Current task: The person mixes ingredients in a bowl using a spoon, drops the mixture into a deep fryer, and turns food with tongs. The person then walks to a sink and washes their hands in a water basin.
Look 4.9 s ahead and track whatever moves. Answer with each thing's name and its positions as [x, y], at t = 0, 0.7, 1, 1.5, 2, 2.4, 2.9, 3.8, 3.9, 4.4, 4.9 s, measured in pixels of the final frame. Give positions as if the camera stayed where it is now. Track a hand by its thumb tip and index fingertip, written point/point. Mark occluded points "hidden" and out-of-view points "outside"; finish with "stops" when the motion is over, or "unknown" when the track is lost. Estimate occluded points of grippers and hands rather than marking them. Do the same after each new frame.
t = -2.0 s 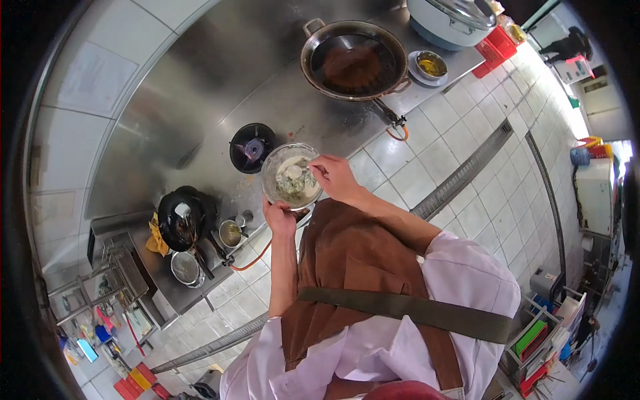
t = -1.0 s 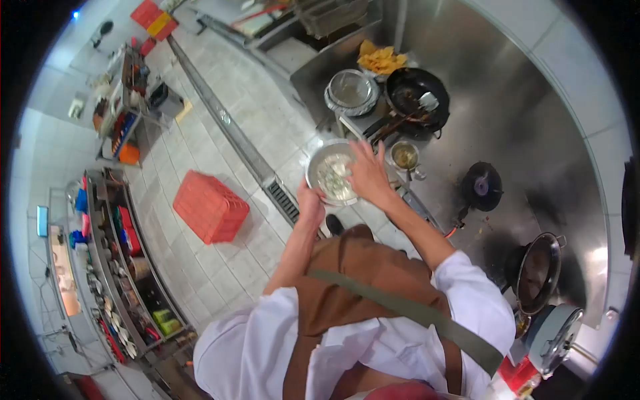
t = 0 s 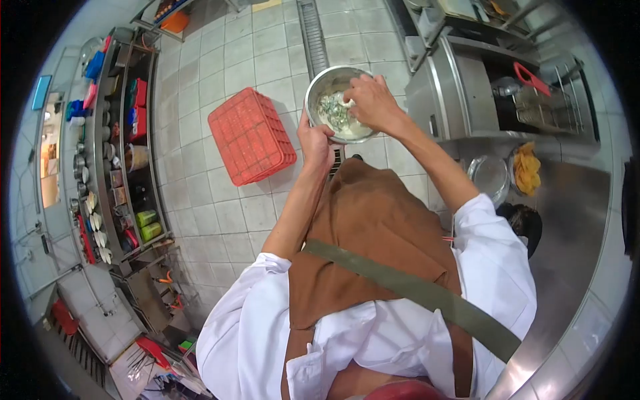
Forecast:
steel mixing bowl of batter: [341, 104] outside outside outside outside outside outside outside outside hidden hidden
metal spoon: [443, 140] [393, 12] outside outside outside outside outside hidden hidden hidden hidden
small battered vegetable fritter: hidden hidden outside [508, 59] hidden hidden hidden hidden [515, 84] stops
left hand: [331, 130]/[321, 100] [296, 2]/outside outside outside outside outside outside outside outside outside outside
right hand: [354, 106]/[351, 105] outside outside [514, 28]/[517, 30] [486, 27]/[489, 30] [478, 19]/[479, 19] outside outside outside outside outside

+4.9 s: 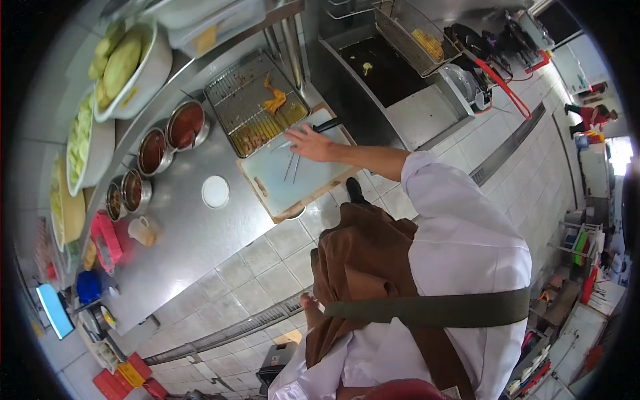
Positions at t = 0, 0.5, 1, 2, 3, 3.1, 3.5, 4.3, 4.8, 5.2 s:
metal tongs: [294, 163] [367, 83] [377, 79] [407, 87] [400, 85] [400, 87] [402, 89] [392, 80] [378, 66] [354, 50]
small battered vegetable fritter: [367, 68] [367, 68] [367, 68] [397, 77] [403, 73] [401, 71] [394, 64] [394, 64] [385, 60] [383, 57]
left hand: [304, 288]/[307, 291] [300, 255]/[300, 257] [304, 253]/[304, 253] [307, 242]/[304, 239] [306, 240]/[304, 240] [305, 240]/[304, 240] [304, 241]/[303, 241] [308, 245]/[307, 245] [305, 241]/[305, 241] [311, 252]/[309, 250]
right hand: [301, 150]/[295, 146] [375, 93]/[378, 89] [379, 82]/[382, 82] [411, 90]/[412, 96] [402, 93]/[406, 92] [404, 96]/[409, 94] [408, 95]/[411, 96] [398, 87]/[401, 83] [384, 71]/[387, 69] [355, 52]/[359, 54]

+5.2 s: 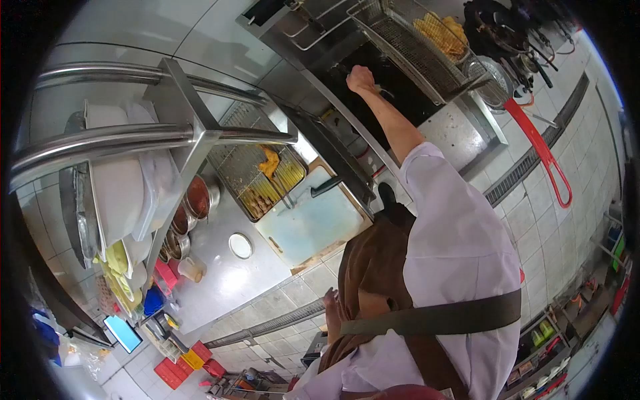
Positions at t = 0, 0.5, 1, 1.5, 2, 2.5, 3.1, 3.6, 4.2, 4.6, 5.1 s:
metal tongs: [348, 70] [350, 69] [380, 91] [351, 130] [184, 267] [144, 348] [140, 361] [125, 330] [143, 337] [254, 296] [292, 269]
small battered vegetable fritter: [368, 90] [357, 81] [348, 74] stops
left hand: [332, 285]/[331, 280] [334, 288]/[334, 285] [329, 274]/[330, 269] [329, 285]/[329, 280] [333, 299]/[335, 295] [344, 316]/[346, 313] [348, 326]/[347, 324] [310, 337]/[312, 335] [272, 334]/[274, 329] [248, 313]/[251, 309] [278, 303]/[281, 297]
right hand: [347, 76]/[354, 76] [355, 76]/[360, 72] [391, 101]/[393, 95] [369, 143]/[371, 139] [204, 274]/[201, 267] [153, 347]/[147, 343] [146, 358]/[142, 357] [126, 329]/[122, 323] [148, 339]/[142, 334] [262, 304]/[265, 300] [301, 277]/[304, 275]

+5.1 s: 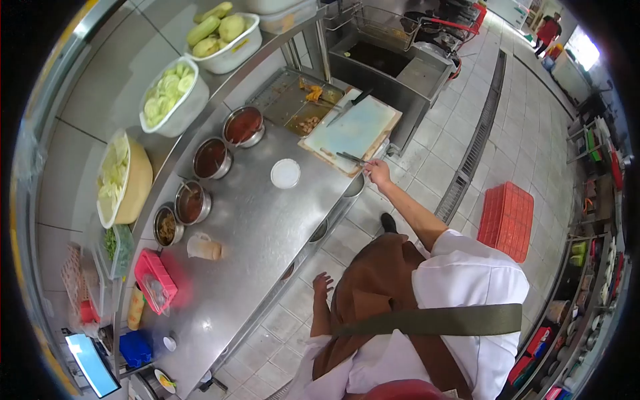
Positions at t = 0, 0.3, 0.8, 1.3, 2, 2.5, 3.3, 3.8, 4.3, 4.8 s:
metal tongs: [353, 159] [362, 132] [380, 116] [383, 57] [355, 53] [361, 45] [373, 51] [367, 71] [360, 116] [360, 116]
small battered vegetable fritter: [347, 54] [347, 54] [347, 54] [347, 54] [347, 50] [354, 40] [359, 58] stops
left hand: [326, 274]/[327, 269] [336, 289]/[335, 286] [352, 254]/[352, 253] [349, 218]/[349, 218] [379, 206]/[380, 208] [387, 201]/[388, 203] [388, 204]/[389, 206] [389, 202]/[391, 204] [394, 206]/[396, 208] [398, 205]/[401, 207]
right hand: [365, 163]/[365, 164] [374, 138]/[368, 141] [388, 123]/[386, 127] [388, 62]/[391, 67] [358, 53]/[361, 58] [366, 48]/[368, 49] [380, 54]/[383, 54] [381, 65]/[380, 65] [377, 105]/[370, 100] [375, 101]/[367, 95]

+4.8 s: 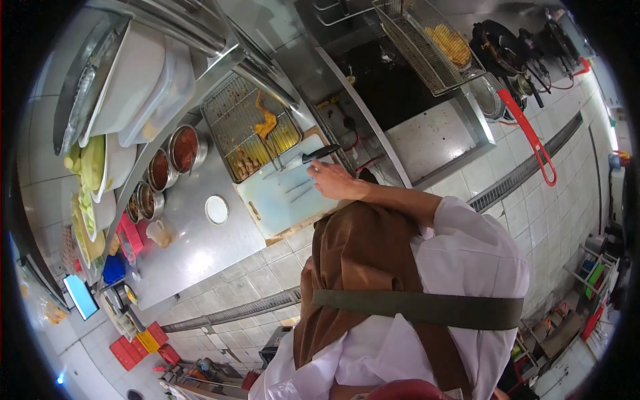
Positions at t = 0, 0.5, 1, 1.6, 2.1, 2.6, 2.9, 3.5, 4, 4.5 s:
left hand: [319, 265]/[324, 266] [334, 268]/[337, 268] [358, 306]/[359, 303] [394, 322]/[395, 318] [403, 314]/[407, 313] [350, 363]/[351, 360] [337, 372]/[336, 371] [273, 369]/[269, 364] [339, 381]/[340, 377] [293, 376]/[294, 374]
right hand: [318, 185]/[312, 173] [321, 256]/[318, 257] [324, 261]/[324, 260] [315, 291]/[316, 287] [308, 317]/[309, 313] [285, 314]/[287, 311] [283, 319]/[286, 316] [314, 296]/[317, 295] [277, 348]/[279, 347] [271, 316]/[274, 314]

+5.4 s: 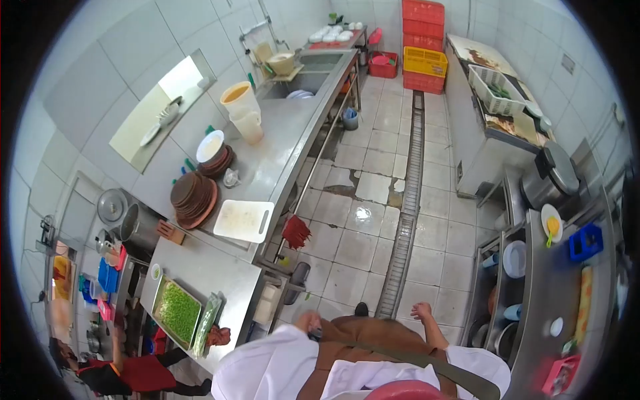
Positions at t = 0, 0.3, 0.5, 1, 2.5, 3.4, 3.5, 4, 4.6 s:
left hand: [319, 313]/[319, 318] [344, 191]/[342, 184] [321, 146]/[313, 136] [329, 100]/[320, 97] [323, 70]/[325, 74] stops
right hand: [412, 305]/[412, 306] [430, 288]/[429, 291] [425, 228]/[424, 232] [357, 91]/[358, 87] [323, 55]/[321, 50] [332, 63]/[330, 58] [326, 67]/[322, 63] [314, 64]/[309, 61] [323, 68]/[322, 70]

